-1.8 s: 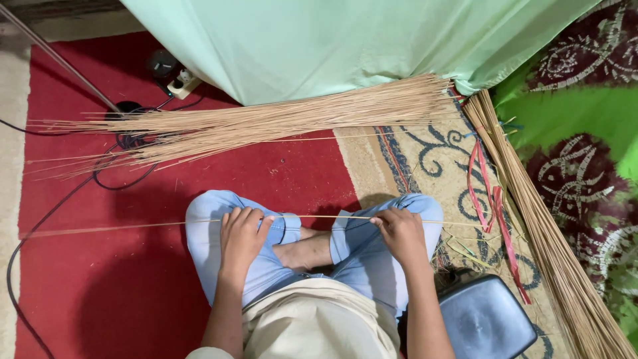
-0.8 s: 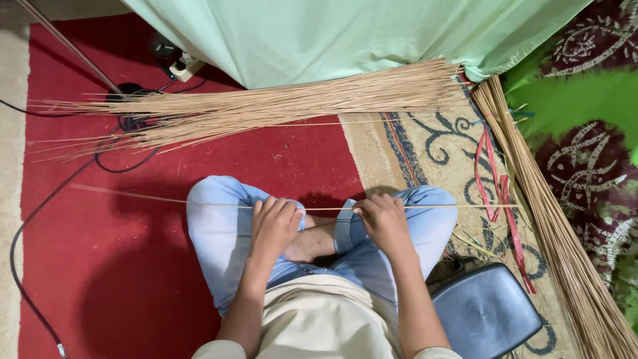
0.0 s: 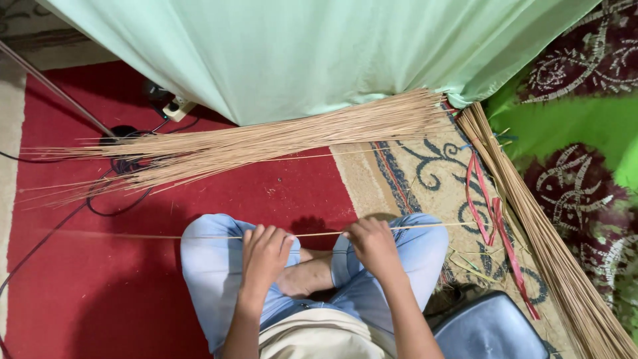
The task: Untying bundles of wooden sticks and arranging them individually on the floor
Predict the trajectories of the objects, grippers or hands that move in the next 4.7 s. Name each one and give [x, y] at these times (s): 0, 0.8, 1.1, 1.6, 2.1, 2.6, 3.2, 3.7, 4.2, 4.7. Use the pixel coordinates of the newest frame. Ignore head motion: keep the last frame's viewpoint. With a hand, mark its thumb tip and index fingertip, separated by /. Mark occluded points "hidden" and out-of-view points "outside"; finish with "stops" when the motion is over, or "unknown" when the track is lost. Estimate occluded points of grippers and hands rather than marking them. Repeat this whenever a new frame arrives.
thin wooden stick: [264, 236] [242, 242] [271, 239] [291, 243] [213, 247] [283, 237] [253, 250] [230, 242] [299, 228] [251, 247]
left hand: [297, 236]/[285, 241] [295, 242]/[284, 247] [285, 239]/[272, 245] [301, 243]/[288, 250] [293, 243]/[278, 250] [256, 240]/[244, 248] [304, 248]/[292, 252] [266, 236]/[255, 243] [251, 237]/[242, 247] [283, 245]/[273, 252]
right hand: [344, 235]/[347, 234] [347, 241]/[350, 241] [349, 234]/[353, 234] [346, 239]/[350, 238] [355, 243]/[360, 243] [380, 238]/[386, 238] [341, 243]/[345, 242] [385, 232]/[386, 233] [388, 232]/[389, 232] [360, 245]/[362, 243]

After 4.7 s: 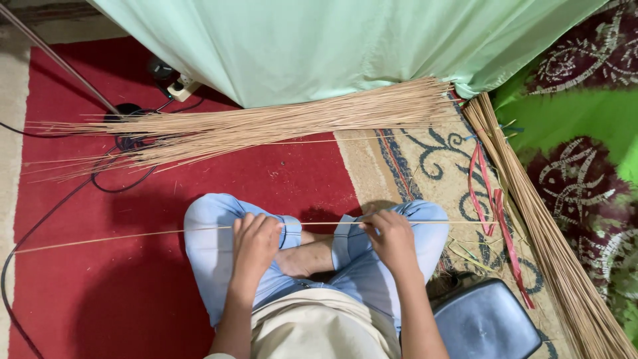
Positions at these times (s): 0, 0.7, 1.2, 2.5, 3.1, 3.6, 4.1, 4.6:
thin wooden stick: [254, 225] [262, 213] [250, 226] [252, 221] [297, 208] [218, 191] [240, 187] [257, 187]
left hand: [285, 224]/[275, 231] [285, 211]/[273, 216] [283, 223]/[273, 228] [287, 222]/[281, 224] [248, 212]/[242, 218] [253, 184]/[248, 188] [274, 182]/[269, 184] [280, 191]/[275, 175]
right hand: [361, 227]/[363, 225] [377, 213]/[384, 214] [370, 220]/[378, 222] [363, 226]/[364, 224] [391, 209]/[390, 207] [388, 183]/[388, 183] [361, 185]/[359, 178] [353, 190]/[353, 173]

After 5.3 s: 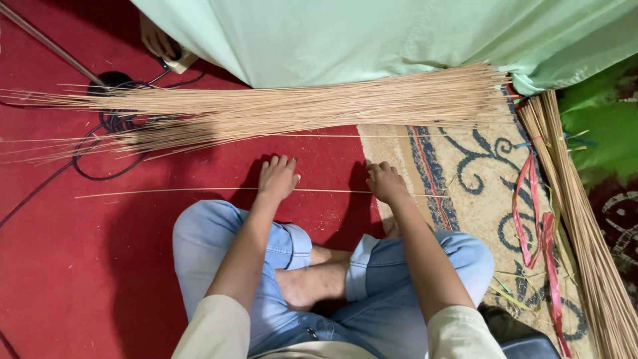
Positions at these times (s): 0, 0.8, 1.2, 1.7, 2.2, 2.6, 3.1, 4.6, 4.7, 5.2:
thin wooden stick: [284, 135] [284, 141] [277, 149] [189, 266] [304, 266] [301, 275] [208, 270] [306, 271] [289, 270] [226, 251]
left hand: [299, 176]/[294, 163] [296, 165]/[300, 143] [290, 156]/[288, 155] [257, 243]/[253, 247] [281, 261]/[278, 264] [308, 273]/[297, 276] [267, 259]/[256, 263] [281, 266]/[274, 269] [270, 262]/[262, 266] [300, 246]/[294, 248]
right hand: [367, 181]/[368, 170] [355, 170]/[358, 146] [367, 169]/[367, 156] [417, 242]/[405, 232] [403, 266]/[395, 252] [377, 269]/[374, 266] [418, 263]/[413, 259] [408, 268]/[409, 266] [419, 267]/[422, 266] [395, 248]/[400, 249]

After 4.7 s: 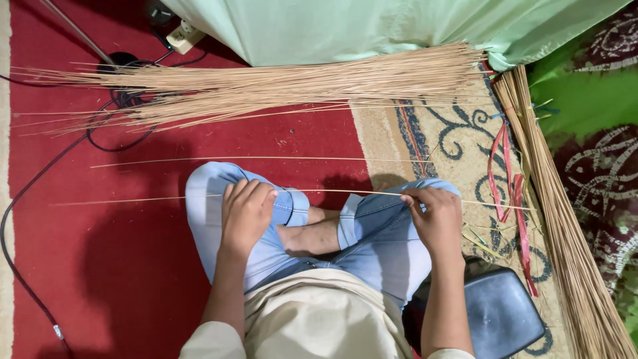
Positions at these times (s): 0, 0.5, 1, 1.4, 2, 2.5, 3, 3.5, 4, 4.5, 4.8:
thin wooden stick: [261, 158] [261, 158] [261, 158] [261, 158] [261, 158] [261, 158] [261, 158] [255, 160] [227, 152] [226, 159] [221, 158]
thin wooden stick: [294, 190] [239, 184] [242, 180] [249, 169] [244, 149] [265, 154] [263, 154] [263, 157] [229, 150] [221, 158] [221, 157]
left hand: [277, 191]/[271, 196] [302, 183]/[296, 186] [307, 182]/[301, 185] [315, 171]/[309, 174] [274, 147]/[271, 150] [294, 153]/[292, 152] [303, 155]/[303, 154] [299, 161]/[301, 157] [261, 150]/[259, 153] [274, 162]/[272, 163] [275, 160]/[274, 161]
right hand: [401, 195]/[403, 195] [382, 187]/[386, 187] [401, 191]/[401, 191] [382, 183]/[384, 181] [389, 159]/[389, 158] [390, 160]/[389, 157] [381, 161]/[379, 152] [380, 162]/[378, 159] [395, 149]/[399, 152] [417, 140]/[417, 133] [423, 137]/[406, 135]

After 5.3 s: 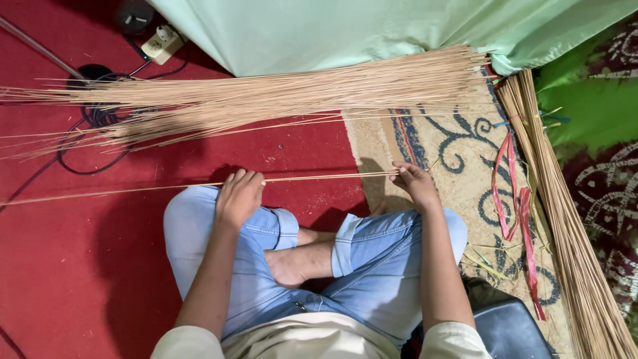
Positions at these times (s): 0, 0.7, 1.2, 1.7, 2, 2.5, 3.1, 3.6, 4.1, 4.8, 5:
thin wooden stick: [204, 184] [199, 184] [195, 182] [207, 180] [210, 183] [220, 186] [230, 185] [237, 185] stops
thin wooden stick: hidden hidden hidden hidden hidden hidden hidden hidden [222, 137] [226, 146] [222, 162]
left hand: [261, 186]/[257, 188] [258, 177]/[256, 180] [263, 179]/[259, 183] [264, 180]/[260, 183] [270, 182]/[264, 185] [282, 183]/[283, 178] [281, 180]/[280, 174] [287, 158]/[280, 142] [281, 158]/[275, 134] [279, 157]/[275, 143] [272, 160]/[271, 146]
right hand: [401, 169]/[395, 162] [383, 176]/[383, 175] [381, 174]/[382, 173] [372, 179]/[371, 178] [372, 184]/[372, 181] [384, 185]/[381, 183] [371, 175]/[376, 170] [359, 167]/[363, 151] [343, 161]/[349, 142] [343, 162]/[349, 139] [344, 163]/[350, 136]

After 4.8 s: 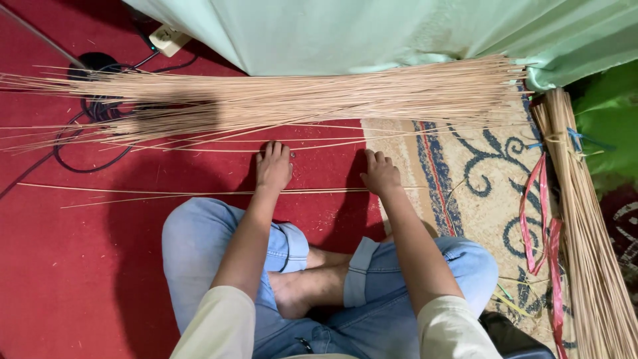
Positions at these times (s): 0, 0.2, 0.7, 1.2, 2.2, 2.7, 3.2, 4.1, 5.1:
thin wooden stick: [234, 151] [229, 169] [200, 172] [245, 123] [279, 217] [231, 263] [260, 256] [239, 268] [226, 291]
left hand: [291, 167]/[287, 151] [282, 169]/[282, 154] [248, 171]/[248, 165] [243, 187]/[252, 193] [291, 219]/[285, 217] [286, 260]/[274, 264] [253, 259]/[239, 266] [259, 267]/[248, 271] [303, 295]/[290, 296]
right hand: [360, 176]/[367, 151] [360, 178]/[369, 149] [380, 156]/[381, 156] [434, 197]/[434, 194] [405, 221]/[406, 217] [379, 252]/[382, 251] [412, 256]/[420, 254] [408, 267]/[409, 263] [360, 289]/[361, 288]

